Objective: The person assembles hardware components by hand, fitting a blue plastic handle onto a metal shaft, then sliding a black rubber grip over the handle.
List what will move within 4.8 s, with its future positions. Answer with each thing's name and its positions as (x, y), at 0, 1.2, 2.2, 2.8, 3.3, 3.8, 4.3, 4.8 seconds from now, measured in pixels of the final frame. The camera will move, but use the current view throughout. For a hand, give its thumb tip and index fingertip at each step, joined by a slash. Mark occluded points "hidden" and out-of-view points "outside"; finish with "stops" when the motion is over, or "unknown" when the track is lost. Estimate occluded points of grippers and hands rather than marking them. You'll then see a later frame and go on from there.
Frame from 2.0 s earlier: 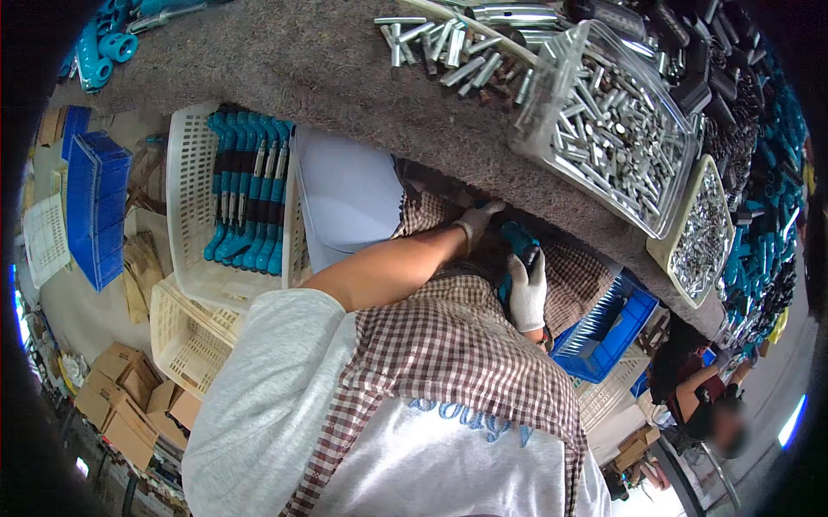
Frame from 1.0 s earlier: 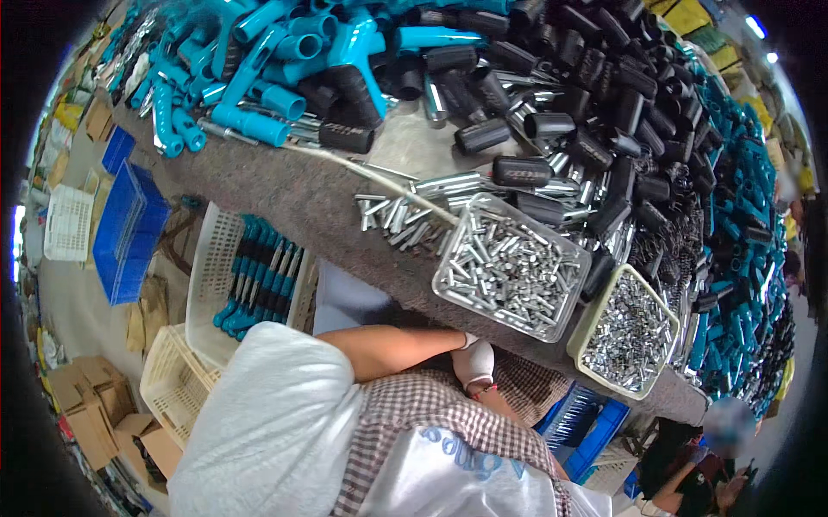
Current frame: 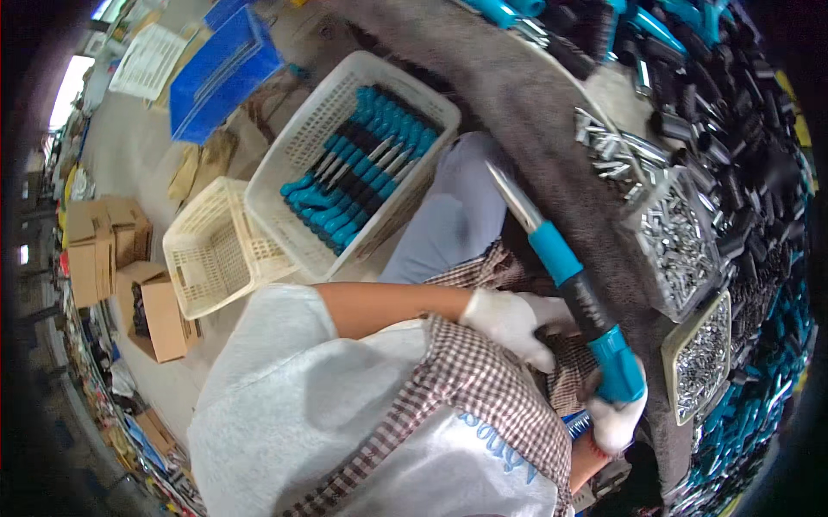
assembled teal tool with black grip and metal tip: (577, 295) (331, 181) hidden hidden hidden hidden hidden hidden
slotted metal tube: hidden hidden hidden hidden hidden hidden (717, 368) (691, 405)
short metal cylinder insert: hidden hidden hidden hidden hidden (650, 119) (581, 302) (590, 340)
left hand: (543, 365)/(583, 323) (320, 204)/(317, 184) (554, 128)/(575, 122) (652, 75)/(663, 65) (620, 136)/(620, 117) (643, 127)/(657, 120) (580, 327)/(620, 268) (571, 354)/(624, 319)
right hand: (571, 390)/(594, 358) (537, 336)/(550, 328) (526, 322)/(537, 318) (560, 364)/(570, 362) (550, 343)/(562, 340) (667, 389)/(679, 383) (708, 387)/(708, 391) (679, 440)/(683, 434)

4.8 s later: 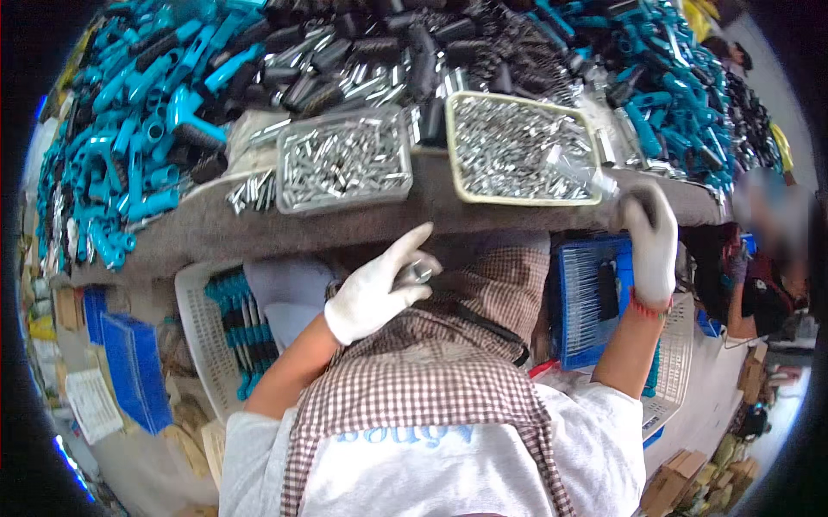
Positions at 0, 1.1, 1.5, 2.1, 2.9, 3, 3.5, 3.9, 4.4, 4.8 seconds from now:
slotted metal tube: (582, 174) (413, 294) (387, 286) (392, 278) (439, 299) (436, 302) (437, 299) (437, 300) (434, 296) (433, 293)
short metal cylinder insert: (419, 271) (383, 287) hidden hidden hidden hidden hidden hidden hidden hidden
thin metal rod with thick end: hidden hidden hidden hidden (539, 275) (528, 273) (490, 279) (491, 279) (468, 282) (465, 281)
left hand: (422, 296)/(422, 227) (391, 296)/(391, 272) (381, 294)/(384, 295) (383, 284)/(389, 287) (429, 320)/(427, 292) (429, 321)/(425, 291) (427, 318)/(421, 295) (424, 319)/(419, 300) (425, 316)/(414, 298) (425, 313)/(416, 293)
right hand: (619, 204)/(615, 197) (421, 314)/(424, 289) (564, 288)/(568, 282) (567, 304)/(568, 301) (558, 273)/(572, 242) (547, 269)/(558, 238) (496, 278)/(508, 251) (493, 280)/(506, 258) (487, 275)/(468, 268) (469, 280)/(451, 272)

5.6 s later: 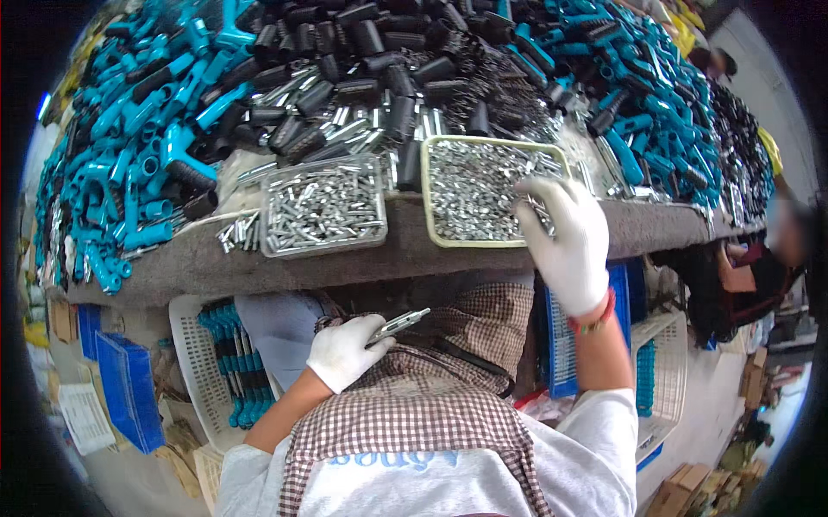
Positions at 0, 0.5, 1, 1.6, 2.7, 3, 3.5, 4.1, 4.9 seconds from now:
slotted metal tube: (393, 327) (382, 329) (384, 330) (371, 337) (345, 354) (345, 353) (363, 336) (385, 351) (376, 348)
thin metal rod with thick end: (422, 313) (407, 314) (418, 314) (399, 320) (366, 335) (364, 334) (392, 317) (421, 338) (410, 334)
black coil spring: hidden (421, 114) (455, 306) (383, 329) (355, 346) (354, 343) (379, 327) (405, 344) (395, 340)
teal plastic slotted sleeve: hidden hidden hidden hidden hidden (237, 168) (437, 355) (445, 308) (452, 309)
teal pistol-shaped handle: (176, 145) (176, 145) (176, 145) (176, 145) (183, 153) (186, 156) (226, 178) stops
left hand: (392, 343)/(378, 333) (379, 346)/(365, 337) (377, 347)/(361, 332) (369, 355)/(357, 339) (347, 370)/(336, 355) (344, 368)/(333, 357) (361, 353)/(345, 339) (380, 367)/(368, 347) (371, 363)/(358, 347)
right hand: (526, 204)/(528, 188) (420, 120)/(435, 105) (478, 304)/(479, 277) (383, 324)/(374, 292) (199, 182)/(195, 168) (262, 179)/(258, 136) (425, 378)/(424, 359) (432, 334)/(439, 305) (451, 329)/(459, 288)

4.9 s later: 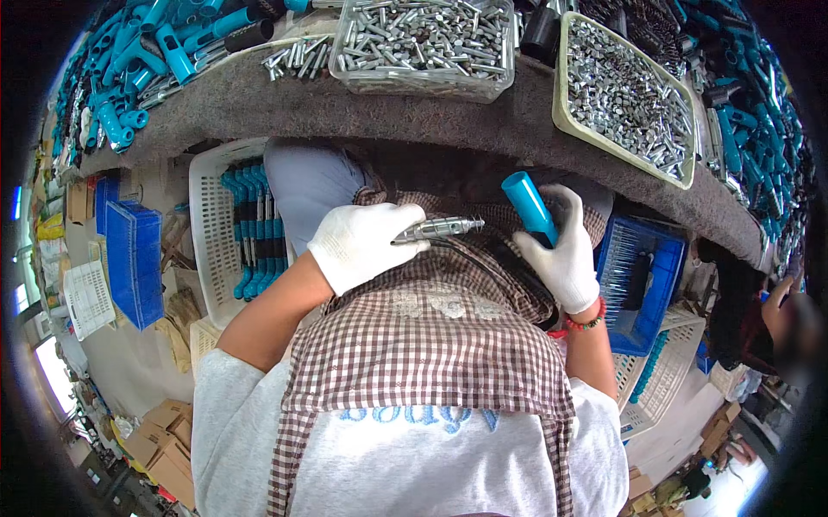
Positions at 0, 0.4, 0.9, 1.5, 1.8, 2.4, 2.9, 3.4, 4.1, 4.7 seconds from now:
teal plastic slotted sleeve: (532, 209) (524, 230) (466, 242) (438, 224) (432, 214) (433, 204) (433, 209) (428, 215) (453, 224) (455, 227)
long metal pin: hidden hidden hidden hidden hidden (484, 48) (446, 204) hidden hidden hidden
left hand: (421, 247)/(409, 224) (416, 242)/(404, 219) (450, 265)/(465, 203) (421, 249)/(406, 218) (414, 241)/(394, 213) (408, 231)/(394, 201) (416, 233)/(400, 204) (419, 237)/(409, 205) (415, 244)/(417, 205) (415, 242)/(430, 188)
right hand: (523, 232)/(545, 189) (540, 247)/(535, 207) (493, 258)/(487, 216) (498, 209)/(508, 170) (552, 80)/(553, 67) (490, 41)/(491, 30) (470, 194)/(459, 175) (461, 232)/(458, 214) (472, 252)/(471, 205) (474, 247)/(471, 203)

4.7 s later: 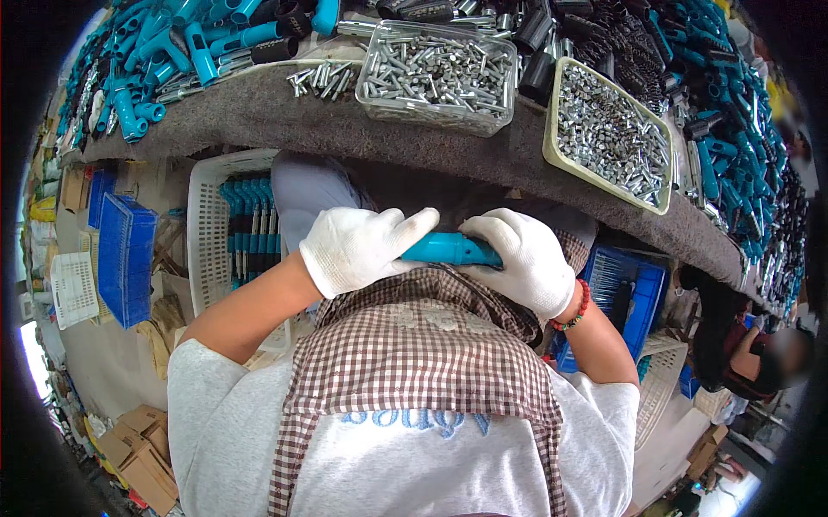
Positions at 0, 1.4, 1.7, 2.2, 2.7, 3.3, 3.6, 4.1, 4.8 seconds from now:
slotted metal tube: hidden (252, 105) (227, 103) (178, 101) (174, 111) hidden hidden hidden hidden
teal plastic slotted sleeve: (450, 249) (299, 75) (298, 80) (248, 42) (232, 57) (329, 161) (384, 184) (410, 189) (431, 221)
long metal pin: hidden hidden hidden hidden hidden hidden (454, 73) (442, 165) hidden
left hand: (412, 262)/(430, 212) (287, 107)/(273, 67) (273, 119)/(262, 73) (218, 107)/(209, 54) (208, 109)/(196, 73) (288, 200)/(278, 156) (342, 215)/(334, 172) (366, 218)/(361, 176) (391, 231)/(399, 197)
right hand: (467, 269)/(466, 227) (304, 82)/(324, 72) (286, 59)/(307, 80) (268, 48)/(258, 57) (305, 54)/(311, 44) (453, 76)/(449, 61) (451, 75)/(459, 63) (461, 163)/(463, 144) (457, 244)/(458, 216)

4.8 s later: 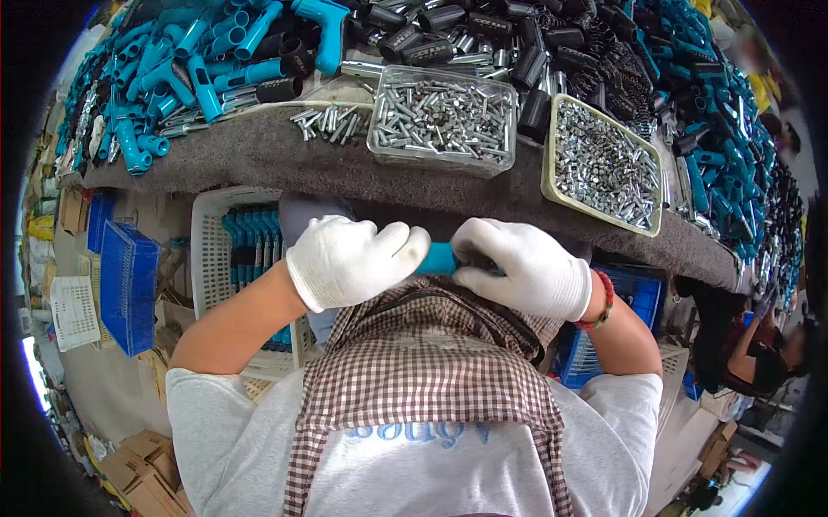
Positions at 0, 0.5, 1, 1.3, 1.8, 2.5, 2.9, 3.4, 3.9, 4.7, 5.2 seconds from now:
slotted metal tube: hidden hidden (467, 264) (467, 265) (466, 262) (455, 292) (451, 296) (440, 214) (457, 121) (430, 123) (460, 77)
teal plastic slotted sleeve: (440, 258) (478, 283) (524, 201) (526, 200) (526, 195) (517, 244) (523, 247) (511, 261) (510, 211) (492, 221) (486, 197)
short metal rivet: hidden hidden hidden hidden (601, 160) (531, 240) (526, 241) hidden hidden (489, 227) hidden
left hand: (401, 267)/(408, 236) (435, 293)/(452, 256) (493, 224)/(495, 233) (493, 220)/(498, 233) (491, 213)/(501, 232) (487, 262)/(482, 266) (482, 257)/(486, 280) (420, 143)/(472, 215) (463, 134)/(504, 148) (441, 140)/(480, 155) (461, 91)/(491, 120)
right hand: (465, 280)/(465, 253) (499, 296)/(500, 268) (596, 169)/(598, 160) (589, 173)/(591, 158) (601, 171)/(602, 157) (532, 259)/(538, 240) (530, 269)/(531, 249) (511, 288)/(499, 254) (514, 233)/(526, 205) (581, 169)/(582, 160) (564, 192)/(567, 177)

